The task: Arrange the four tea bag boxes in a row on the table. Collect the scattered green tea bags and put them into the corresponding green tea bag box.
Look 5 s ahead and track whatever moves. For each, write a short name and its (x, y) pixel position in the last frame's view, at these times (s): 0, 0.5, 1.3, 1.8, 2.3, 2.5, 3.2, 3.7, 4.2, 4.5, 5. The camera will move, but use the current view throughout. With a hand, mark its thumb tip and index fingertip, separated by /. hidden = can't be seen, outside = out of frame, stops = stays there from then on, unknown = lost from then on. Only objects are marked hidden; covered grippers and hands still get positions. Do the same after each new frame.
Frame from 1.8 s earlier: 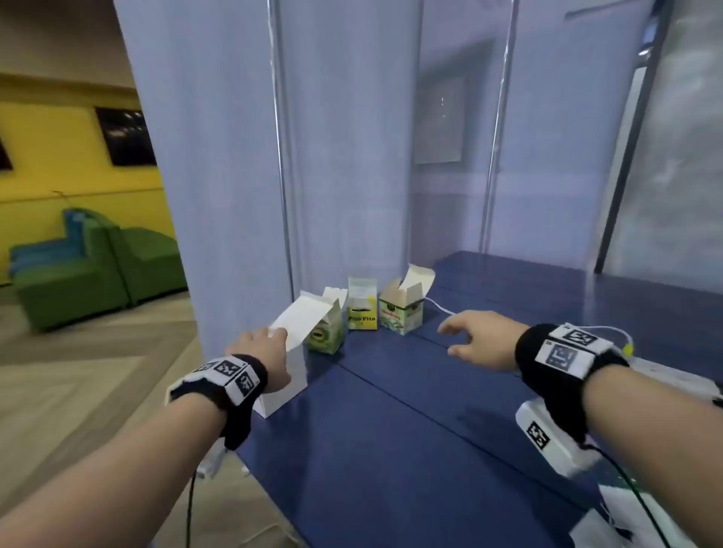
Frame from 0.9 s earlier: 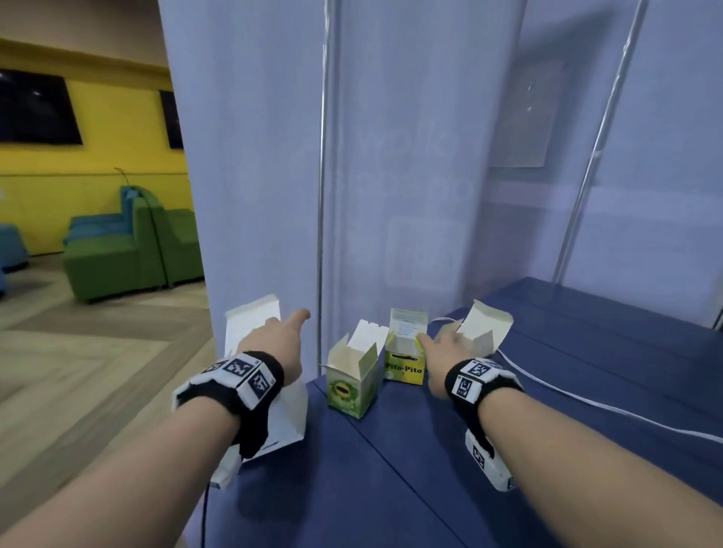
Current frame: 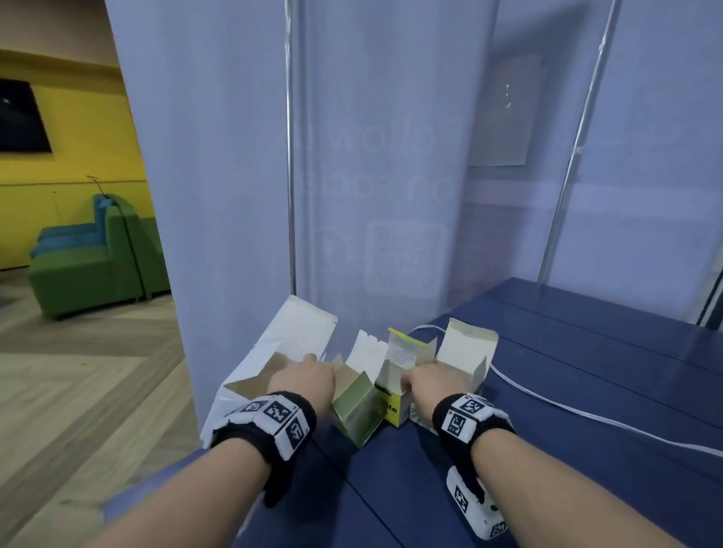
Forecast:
white cardboard box: (262, 367) (499, 436) outside outside stops
green Lipton tea box: (359, 401) (599, 512) outside stops
yellow Pito-Pito box: (401, 386) outside outside stops
Sambong tea box: (458, 371) outside hidden hidden hidden hidden hidden hidden hidden hidden hidden
left hand: (313, 395)/(319, 392) (558, 470)/(571, 477) outside outside outside outside outside outside unknown
right hand: (421, 393)/(406, 393) outside unknown

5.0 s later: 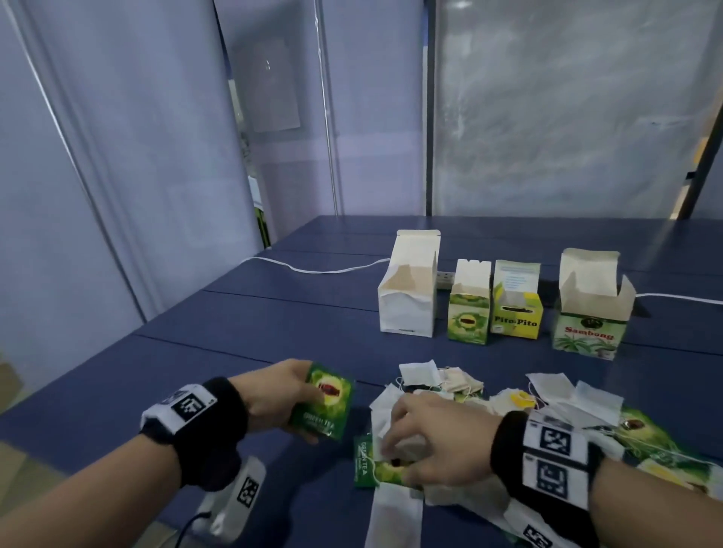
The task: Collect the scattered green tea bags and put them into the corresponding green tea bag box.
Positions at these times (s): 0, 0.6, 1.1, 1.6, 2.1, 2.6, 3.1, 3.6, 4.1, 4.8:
bunch of green tea sachets: (323, 401) (343, 437) (365, 424) (397, 397) (390, 357) (390, 323) (367, 320) (380, 347) (432, 367) (413, 363)
green tea sachet: (378, 463) (399, 444) (407, 426) hidden hidden hidden hidden hidden hidden hidden
white tea bag with string: (395, 517) (395, 517) (402, 518) (407, 492) (407, 429) (403, 401) (398, 423) (408, 495) stops
left hand: (328, 398)/(339, 391) (336, 435)/(347, 433) (356, 416)/(371, 409) (387, 392)/(402, 389) (389, 356)/(401, 357) (382, 322)/(396, 319) (359, 318)/(374, 317) (375, 345)/(382, 347) (427, 362)/(434, 361) (407, 359)/(413, 359)
right hand: (399, 473)/(386, 449) (408, 469)/(405, 422) (415, 445)/(403, 385) (451, 382)/(441, 377) (547, 501)/(533, 467) (433, 454)/(425, 447) (387, 423)/(398, 428) (485, 420)/(485, 405) (470, 421)/(456, 389) (482, 422)/(489, 382)

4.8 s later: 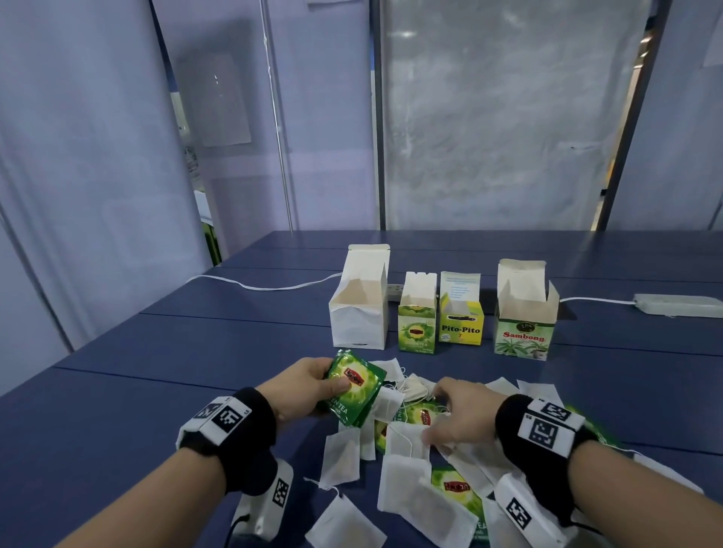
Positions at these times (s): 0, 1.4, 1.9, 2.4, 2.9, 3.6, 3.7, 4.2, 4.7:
bunch of green tea sachets: (354, 385) (329, 346) (315, 314) (334, 342) (383, 332) (346, 309) (351, 305) (324, 256) (403, 245)
green tea sachet: hidden (414, 409) (414, 416) (424, 380) (428, 323) hidden hidden hidden hidden
left hand: (347, 382)/(355, 380) (319, 349)/(331, 343) (307, 318)/(318, 311) (325, 344)/(333, 339) (378, 337)/(385, 332) (337, 307)/(346, 304) (341, 304)/(350, 300) (316, 257)/(321, 254) (394, 249)/(404, 243)
right hand: (422, 440)/(429, 398) (404, 441)/(412, 391) (421, 439)/(416, 388) (439, 377)/(444, 385) (451, 329)/(448, 333) (462, 377)/(468, 374) (504, 338)/(502, 334) (410, 299)/(402, 288) (425, 326)/(427, 325)

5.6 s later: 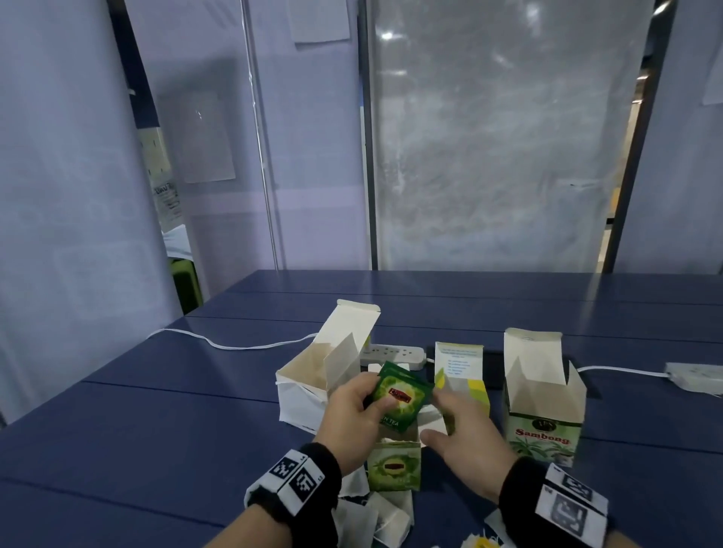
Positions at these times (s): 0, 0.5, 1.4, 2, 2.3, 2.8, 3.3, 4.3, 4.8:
green Lipton tea box: (395, 454) (395, 454) (395, 454) (404, 461) (407, 459) (402, 433) stops
bunch of green tea sachets: (400, 397) (407, 406) (412, 414) (406, 438) (406, 438) hidden hidden hidden hidden
left hand: (392, 397)/(401, 393) (402, 406)/(408, 382) (400, 441)/(395, 375) (385, 419)/(389, 400) (398, 436)/(400, 416) (398, 398)/(398, 394) outside outside outside
right hand: (419, 430)/(416, 387) (423, 425)/(423, 383) (435, 422)/(427, 382) (434, 434)/(420, 401) (432, 433)/(421, 411) (429, 408)/(433, 391) outside outside outside

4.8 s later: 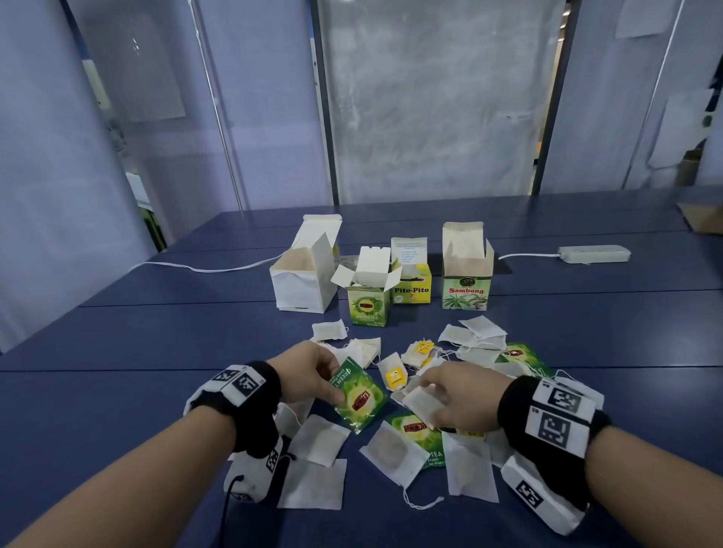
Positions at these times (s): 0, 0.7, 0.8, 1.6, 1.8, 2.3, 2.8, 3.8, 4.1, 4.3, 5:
bunch of green tea sachets: (357, 395) (351, 374) (346, 376) (379, 343) (371, 349) (452, 345) (392, 341) (427, 316) (392, 313) (383, 316) (381, 311)
green tea sachet: (418, 435) (421, 432) (418, 431) (389, 344) hidden hidden hidden hidden hidden hidden hidden
green tea sachet: (522, 359) (522, 359) (522, 359) (522, 359) (522, 359) (522, 359) (495, 355) (466, 337) (448, 342) (454, 342) (445, 337)
left hand: (344, 402)/(337, 386) (347, 384)/(329, 366) (344, 386)/(331, 365) (362, 338)/(378, 347) (363, 357)/(373, 352) (442, 357)/(452, 352) (388, 350)/(393, 351) (423, 326)/(428, 322) (391, 324)/(395, 324) (384, 325)/(387, 323) (380, 319)/(383, 318)
right hand: (427, 416)/(415, 382) (440, 473)/(412, 398) (433, 471)/(411, 402) (379, 375)/(394, 316) (380, 385)/(396, 317) (544, 363)/(534, 352) (489, 373)/(518, 358) (467, 341)/(463, 336) (464, 345)/(457, 342) (468, 342)/(465, 339) (454, 326)/(444, 324)

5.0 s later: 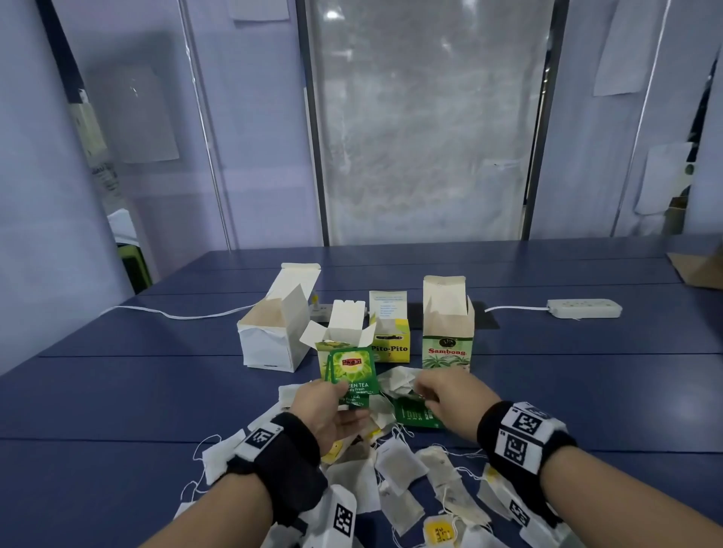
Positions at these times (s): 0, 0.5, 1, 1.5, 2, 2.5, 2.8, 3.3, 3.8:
bunch of green tea sachets: (352, 374) (341, 376) (364, 373) (385, 378) (371, 389) (318, 476) (253, 433) (198, 439) (229, 403)
green tea sachet: (418, 412) (408, 410) (408, 376) hidden hidden hidden hidden hidden hidden
left hand: (348, 388)/(352, 386) (335, 389)/(341, 387) (355, 388)/(365, 382) (369, 390)/(386, 387) (371, 409)/(379, 410) (306, 487)/(318, 483) (243, 446)/(257, 445) (187, 453)/(201, 451) (222, 415)/(238, 411)
right hand: (429, 397)/(419, 394) (430, 418)/(418, 405) (425, 375)/(418, 373) (417, 390)/(393, 390) (397, 397)/(399, 418) (528, 527)/(497, 506) outside/(519, 477) (394, 514)/(387, 469) (352, 486)/(333, 507)

